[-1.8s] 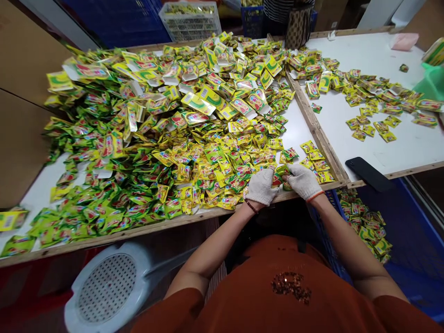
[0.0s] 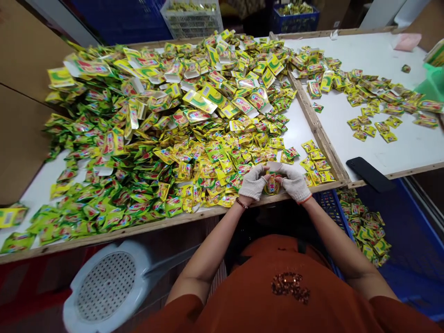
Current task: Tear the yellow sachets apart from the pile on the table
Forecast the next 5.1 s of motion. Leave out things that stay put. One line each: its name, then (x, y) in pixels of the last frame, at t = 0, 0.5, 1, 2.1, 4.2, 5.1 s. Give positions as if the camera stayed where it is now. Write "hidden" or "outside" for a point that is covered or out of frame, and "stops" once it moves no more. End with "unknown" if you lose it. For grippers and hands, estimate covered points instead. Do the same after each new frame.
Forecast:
small bunch of yellow sachets: (273, 182) (271, 183) (269, 184) (267, 190) (264, 184) (265, 180)

